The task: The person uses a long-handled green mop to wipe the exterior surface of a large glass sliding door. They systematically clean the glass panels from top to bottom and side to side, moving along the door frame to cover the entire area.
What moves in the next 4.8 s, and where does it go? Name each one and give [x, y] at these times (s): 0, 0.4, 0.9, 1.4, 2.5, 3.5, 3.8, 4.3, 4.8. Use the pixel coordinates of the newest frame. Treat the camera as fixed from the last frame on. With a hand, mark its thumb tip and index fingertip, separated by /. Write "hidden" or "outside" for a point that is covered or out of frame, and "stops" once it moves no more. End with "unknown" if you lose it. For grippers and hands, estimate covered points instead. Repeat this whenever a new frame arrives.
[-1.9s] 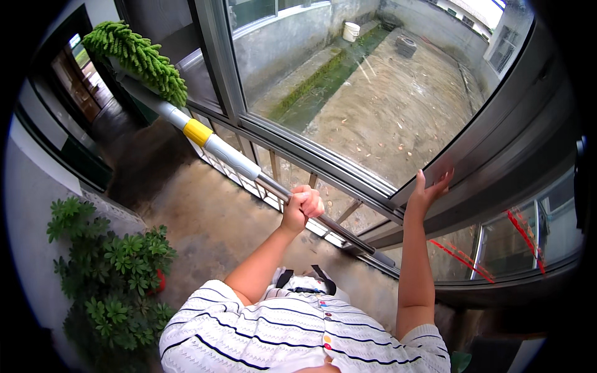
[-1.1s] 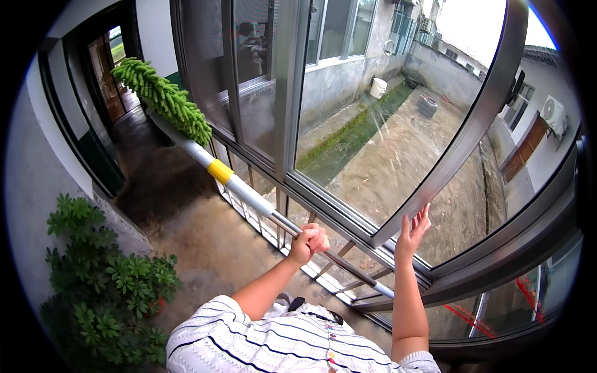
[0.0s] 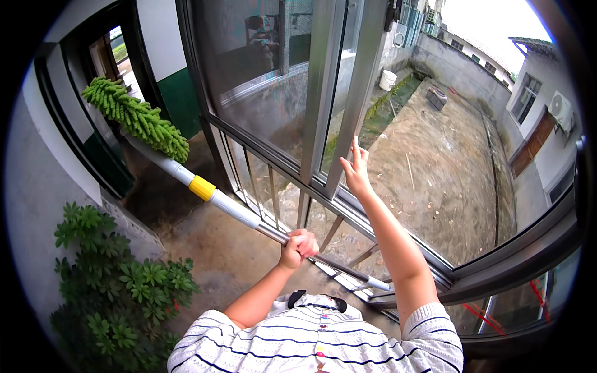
long-handled green mop: [233, 209] [225, 208] [241, 196] [360, 144] [459, 236] hidden hidden hidden hidden
metal-framed sliding glass window panel: [294, 84] [272, 70] [281, 61] [161, 52] stops
left hand: [304, 237]/[299, 248] [291, 237]/[287, 248] [307, 233]/[300, 243] [407, 232]/[393, 243] [449, 283]/[428, 299] [524, 339]/[498, 323] unknown
right hand: [340, 160]/[357, 136] [324, 150]/[339, 127] [325, 173]/[335, 153] [381, 299]/[391, 292] [356, 322]/[353, 326] unknown

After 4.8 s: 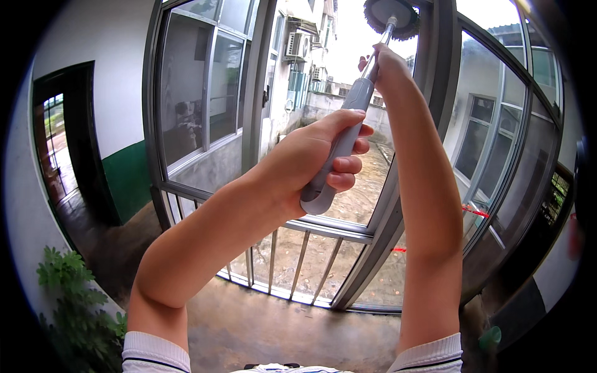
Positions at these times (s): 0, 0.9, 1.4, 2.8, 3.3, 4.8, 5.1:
long-handled green mop: [381, 47] [322, 69] [297, 58] [381, 95] [282, 98] [319, 139] [303, 157]
left hand: [355, 109]/[364, 132] [278, 121]/[292, 147] [251, 143]/[268, 166] [355, 189]/[353, 212] [276, 205]/[288, 226] [311, 264]/[321, 279] [307, 273]/[321, 289]
right hand: [374, 41]/[370, 51] [320, 52]/[318, 55] [280, 73]/[280, 78] [364, 97]/[364, 103] [282, 114]/[292, 117] [310, 170]/[324, 165] [298, 187]/[314, 177]

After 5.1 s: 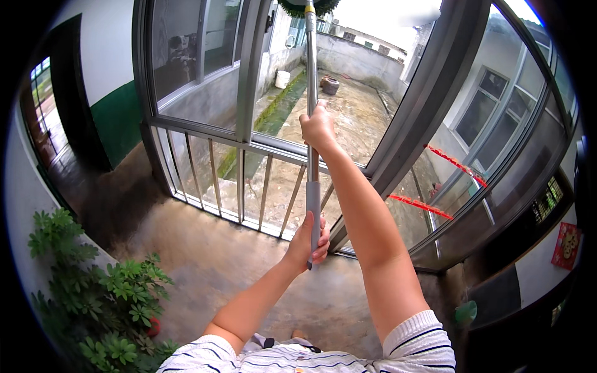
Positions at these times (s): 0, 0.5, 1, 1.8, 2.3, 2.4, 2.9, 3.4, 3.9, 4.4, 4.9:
long-handled green mop: [312, 79] [394, 105] [373, 103] [342, 111] [382, 143] [379, 139] [303, 135] [330, 153] [391, 188] [330, 179] [287, 191]
left hand: [308, 209]/[321, 229] [368, 230]/[368, 245] [328, 226]/[329, 240] [330, 242]/[335, 257] [327, 267]/[326, 277] [322, 264]/[323, 276] [299, 264]/[310, 278] [335, 272]/[343, 285] [360, 295]/[361, 305] [291, 294]/[295, 307] [291, 297]/[304, 309]
right hand: [303, 114]/[321, 104] [375, 136]/[381, 129] [350, 134]/[359, 132] [329, 153]/[337, 145] [355, 189]/[362, 181] [350, 187]/[357, 180] [296, 186]/[306, 174] [322, 195]/[329, 183] [373, 218]/[376, 208] [306, 204]/[317, 201] [281, 220]/[291, 212]

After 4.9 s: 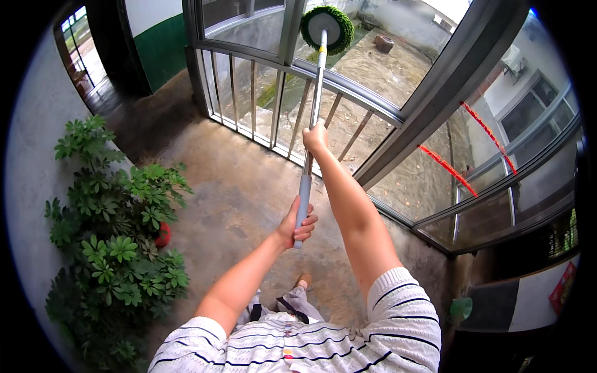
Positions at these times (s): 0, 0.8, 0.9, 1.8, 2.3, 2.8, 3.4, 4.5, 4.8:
long-handled green mop: [317, 95] [399, 116] [396, 121] [313, 109] [354, 133] [388, 143] [447, 61] outside outside
left hand: [298, 195]/[309, 212] [356, 227]/[356, 245] [349, 228]/[347, 245] [298, 215]/[305, 230] [338, 247]/[343, 260] [351, 258]/[353, 271] [410, 171]/[407, 188] [425, 0]/[413, 10] outside
right hand: [308, 128]/[319, 123] [376, 149]/[380, 144] [372, 153]/[375, 151] [304, 153]/[312, 147] [344, 183]/[351, 175] [371, 194]/[375, 189] [431, 85]/[432, 85] outside outside

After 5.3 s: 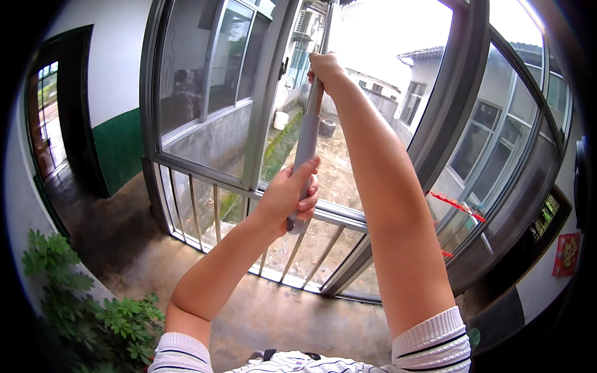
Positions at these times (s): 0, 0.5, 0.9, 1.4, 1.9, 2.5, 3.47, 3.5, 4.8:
long-handled green mop: [325, 45] [401, 94] [460, 134] [435, 123] [372, 126] [467, 135] [402, 97] [400, 96] [441, 138]
left hand: [317, 158]/[314, 175] [390, 201]/[388, 224] [438, 239]/[430, 254] [420, 235]/[419, 249] [387, 239]/[394, 251] [461, 222]/[459, 235] [412, 198]/[415, 214] [411, 199]/[413, 215] [429, 233]/[428, 245]
right hand: [312, 54]/[315, 63] [381, 98]/[384, 101] [435, 145]/[435, 145] [405, 138]/[414, 134] [355, 153]/[360, 145] [438, 138]/[436, 136] [362, 106]/[367, 103] [361, 107]/[366, 104] [418, 147]/[422, 144]

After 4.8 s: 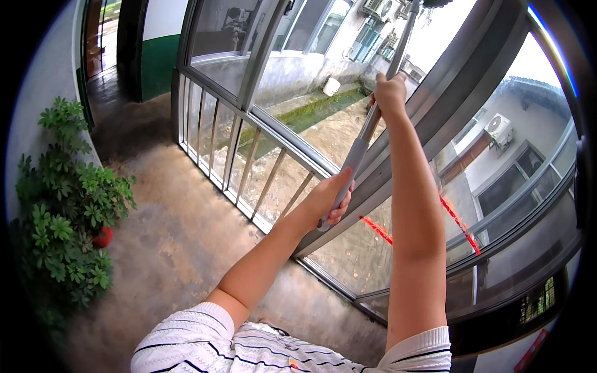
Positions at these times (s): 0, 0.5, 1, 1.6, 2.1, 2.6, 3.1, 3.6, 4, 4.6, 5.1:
long-handled green mop: [398, 56] [319, 60] [395, 77] [431, 114] [343, 107] [296, 146] [284, 183] [296, 180] [367, 146] [337, 188] [316, 215]
left hand: [348, 166]/[351, 191] [303, 180]/[315, 201] [371, 204]/[375, 224] [387, 219]/[385, 237] [321, 230]/[329, 248] [292, 257]/[304, 270] [288, 271]/[302, 283] [292, 275]/[307, 291] [328, 267]/[335, 288] [279, 300]/[283, 314] [266, 313]/[270, 326]
right hand: [379, 74]/[393, 79] [309, 96]/[321, 93] [376, 107]/[383, 104] [407, 126]/[414, 125] [321, 142]/[334, 134] [282, 185]/[292, 175] [271, 209]/[275, 211] [281, 196]/[285, 201] [341, 154]/[344, 162] [315, 212]/[310, 221] [298, 230]/[295, 238]

